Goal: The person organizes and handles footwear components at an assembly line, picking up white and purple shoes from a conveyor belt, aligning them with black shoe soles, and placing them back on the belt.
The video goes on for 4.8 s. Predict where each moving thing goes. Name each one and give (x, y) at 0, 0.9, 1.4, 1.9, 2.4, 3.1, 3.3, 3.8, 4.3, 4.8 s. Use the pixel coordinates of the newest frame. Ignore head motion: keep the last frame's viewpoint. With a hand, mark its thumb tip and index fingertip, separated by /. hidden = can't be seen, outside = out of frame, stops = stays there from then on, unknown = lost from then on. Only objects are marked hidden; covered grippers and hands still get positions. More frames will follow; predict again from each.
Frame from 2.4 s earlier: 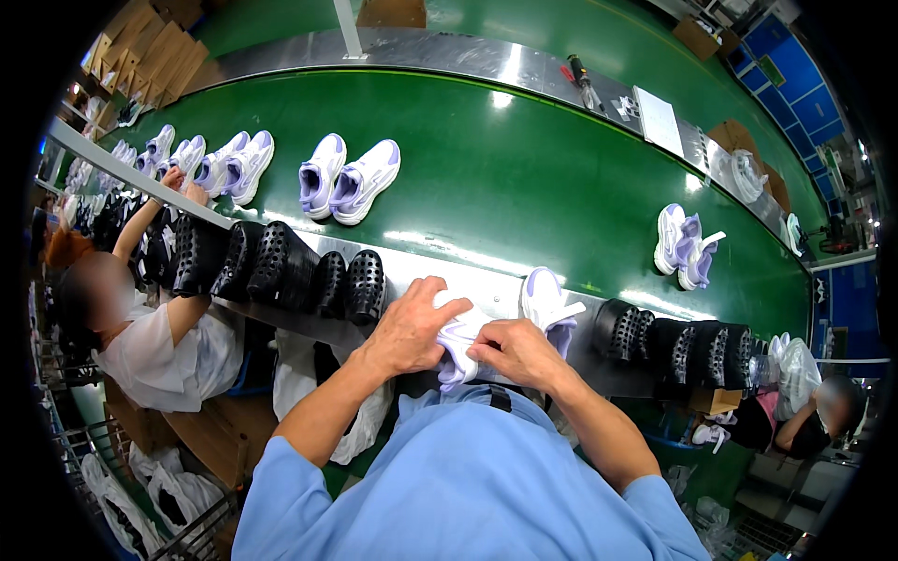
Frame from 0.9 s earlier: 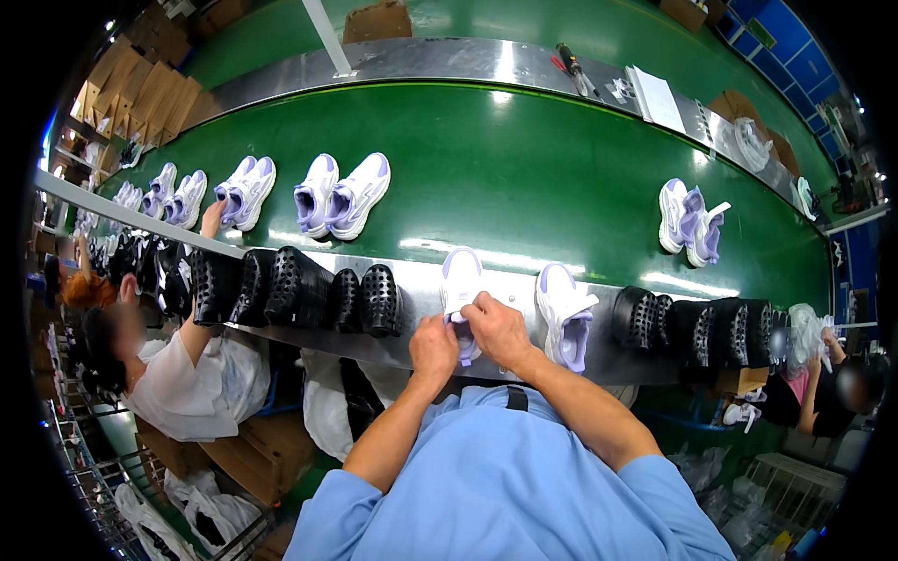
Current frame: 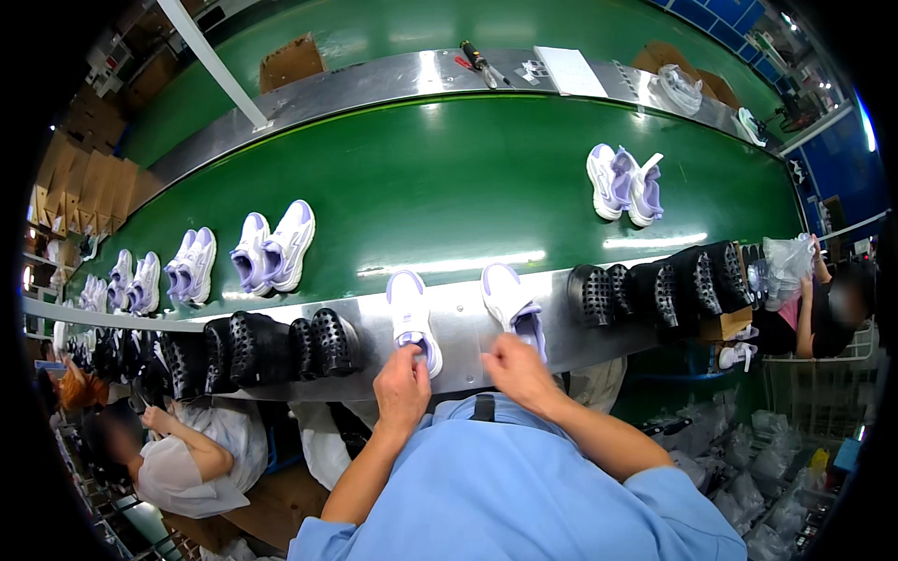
white and purple sneaker: (514, 309) (520, 311) (506, 306) (499, 303) (498, 328) (490, 314) stops
left hand: (425, 363)/(418, 354) (489, 326)/(485, 318) (496, 327)/(482, 336) (494, 338)/(479, 342) (484, 334)/(477, 343) (475, 328)/(475, 340) (479, 331)/(472, 341) (483, 333)/(480, 324) (490, 360)/(490, 339) (485, 348)/(483, 333)
right hand: (483, 359)/(497, 357) (511, 336)/(508, 315) (491, 336)/(497, 346) (490, 346)/(491, 353) (491, 301)/(497, 311) (488, 337)/(491, 344) (490, 338)/(496, 342) (497, 345)/(509, 338) (501, 350)/(497, 342) (506, 329)/(503, 324)

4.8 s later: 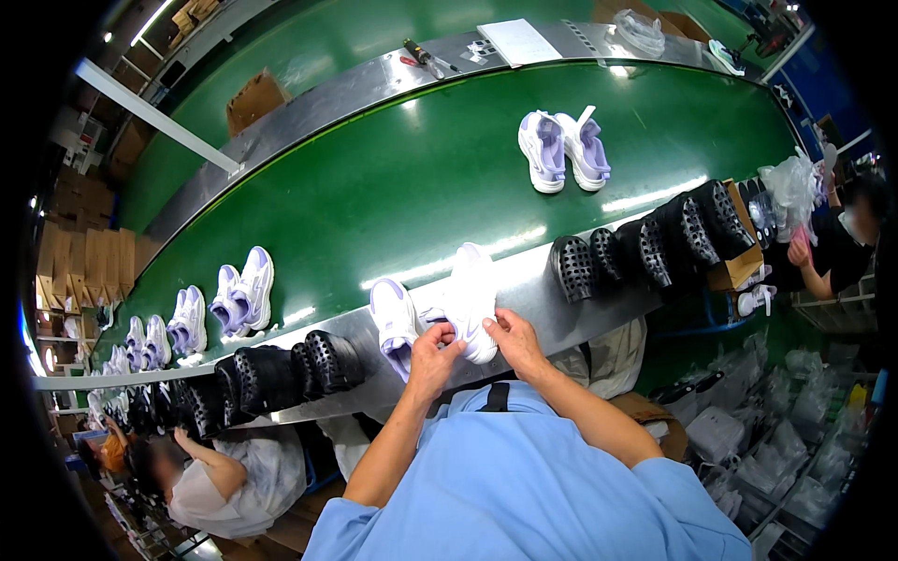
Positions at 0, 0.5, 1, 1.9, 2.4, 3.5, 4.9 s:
white and purple sneaker: (394, 325) (394, 325) (409, 315) (296, 259) stops
white and purple sneaker: (469, 302) (478, 303) (452, 303) (330, 243) stops
white and purple sneaker: (543, 151) (543, 151) (543, 151) (543, 151) (505, 157) (428, 307) (426, 304)
white and purple sneaker: (585, 151) (585, 151) (585, 151) (585, 151) (537, 155) (477, 297) (490, 279)
black perforated insole: (606, 254) (606, 254) (606, 254) (606, 254) (606, 254) (606, 254) (516, 306)
left hand: (465, 344)/(462, 329) (442, 377)/(437, 364) (453, 373)/(462, 345) (382, 316)/(376, 301) (441, 435)/(437, 429) (473, 286)/(469, 261) (511, 292)/(506, 287)
right hand: (484, 320)/(484, 315) (498, 328)/(508, 314) (479, 327)/(480, 312) (562, 206)/(561, 164) (543, 189)/(544, 170) (613, 293)/(635, 281) (511, 326)/(528, 322)

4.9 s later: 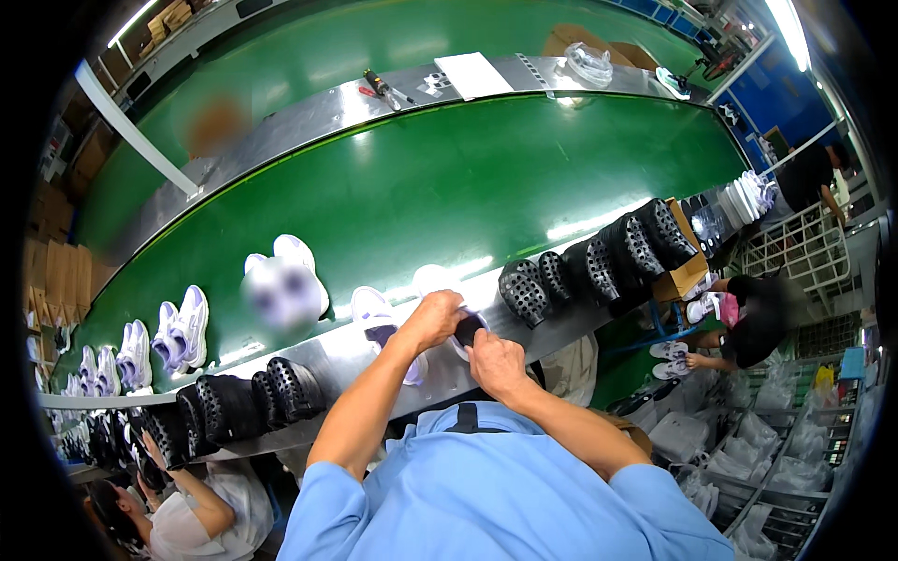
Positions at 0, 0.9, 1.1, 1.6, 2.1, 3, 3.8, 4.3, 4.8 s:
white and purple sneaker: (446, 303) (454, 307) (445, 320) (439, 322) (429, 320) (439, 312) stops
black perforated insole: (265, 397) (265, 397) (265, 397) (265, 397) (247, 405) (406, 386) (404, 362) (402, 351) hidden
left hand: (464, 317)/(460, 312) (455, 347)/(434, 333) (426, 384)/(403, 368) (295, 419)/(283, 419) (274, 431)/(255, 432) (384, 348)/(378, 346) (391, 347)/(391, 341) (403, 367)/(370, 329) (397, 378)/(372, 356)
right hand: (467, 350)/(483, 345) (470, 328)/(481, 312) (461, 334)/(471, 314) (470, 366)/(484, 363) (422, 386)/(432, 378) (412, 402)/(434, 381) (415, 364)/(424, 352) (408, 358)/(423, 341) (429, 368)/(446, 346)

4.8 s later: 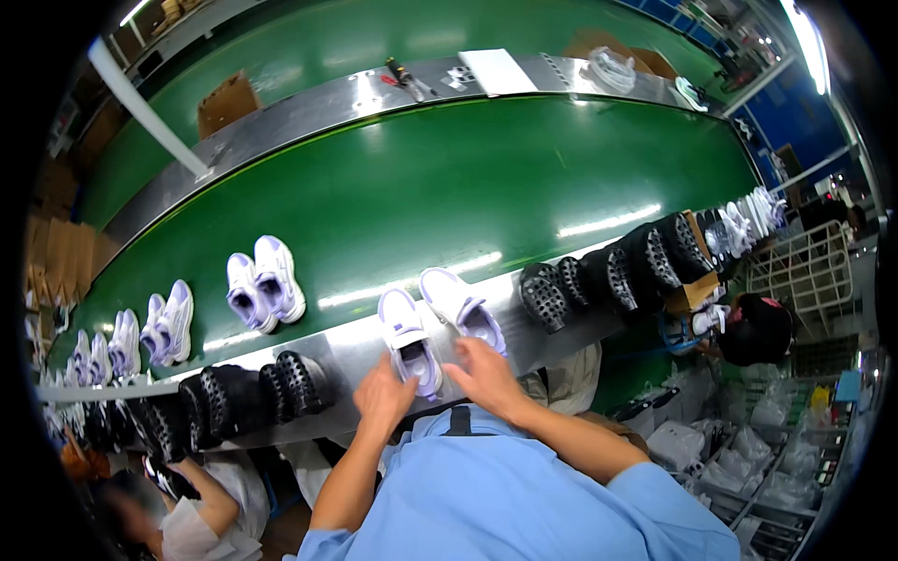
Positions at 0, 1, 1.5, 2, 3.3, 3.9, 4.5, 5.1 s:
white and purple sneaker: (408, 339) (408, 342) (405, 341) (397, 343) (391, 351) (379, 383) (378, 394) (402, 406)
left hand: (411, 374)/(386, 351) (418, 395)/(400, 382) (394, 373)/(385, 349) (386, 367)/(381, 362) (397, 395)/(376, 372) (377, 401)/(358, 366) (365, 405)/(372, 364) (376, 417)/(372, 387)
right hand: (446, 366)/(463, 344) (528, 348)/(549, 323) (421, 357)/(411, 329) (422, 360)/(395, 348) (410, 347)/(413, 346) (411, 375)/(413, 373) (403, 395)/(415, 391) (409, 379)/(423, 375)

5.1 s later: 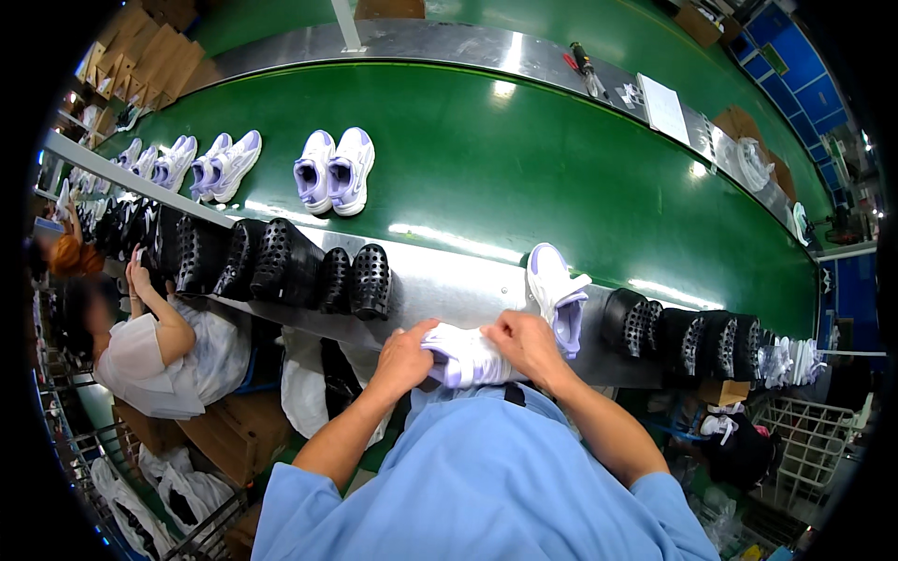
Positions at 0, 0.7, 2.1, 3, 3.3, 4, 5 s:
white and purple sneaker: (467, 355) (479, 288) stops
white and purple sneaker: (557, 297) (557, 297) (544, 284) (527, 284) (532, 290) stops
left hand: (425, 352)/(435, 322) (461, 316)/(458, 306) (523, 322)/(514, 320) (518, 314)/(504, 318) (517, 314)/(503, 316) (510, 314)/(504, 319) (522, 323)/(514, 325)
right hand: (486, 334)/(497, 337) (468, 328)/(479, 332) (537, 314)/(548, 305) (508, 321)/(506, 330) (526, 322)/(522, 328) (534, 296)/(534, 305) (531, 316)/(533, 316)

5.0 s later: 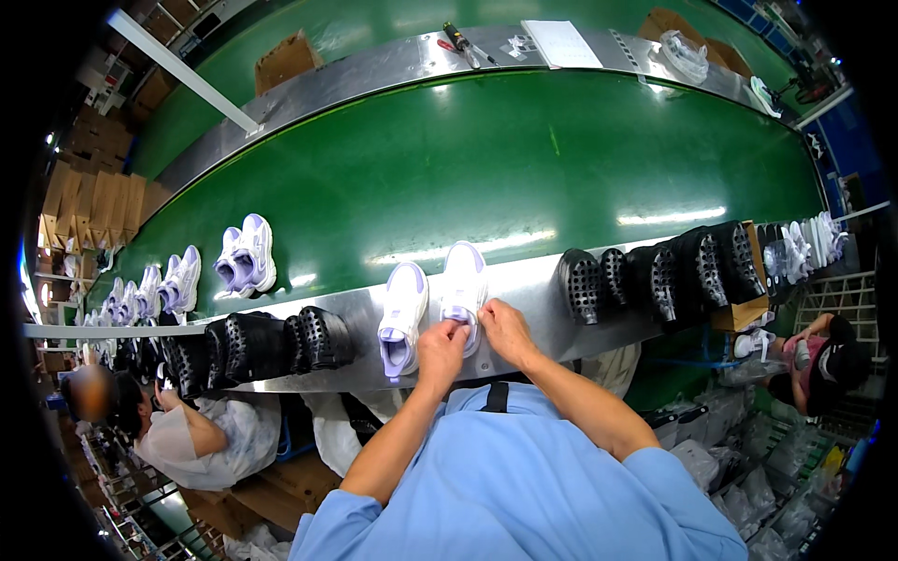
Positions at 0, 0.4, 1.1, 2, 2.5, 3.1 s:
white and purple sneaker: (403, 317) (403, 317) (397, 312) (343, 206) (340, 218) (340, 218)
white and purple sneaker: (463, 293) (462, 292) (437, 308) (381, 210) (373, 211) (373, 211)
left hand: (467, 327)/(462, 330) (457, 323)/(452, 317) (437, 378)/(438, 355) (363, 258)/(364, 229) (440, 359)/(438, 348) (413, 411)/(412, 426)
right hand: (479, 315)/(484, 313) (476, 326)/(484, 313) (449, 334)/(459, 327) (525, 363)/(530, 360) (504, 376)/(508, 374) (511, 395)/(516, 389)

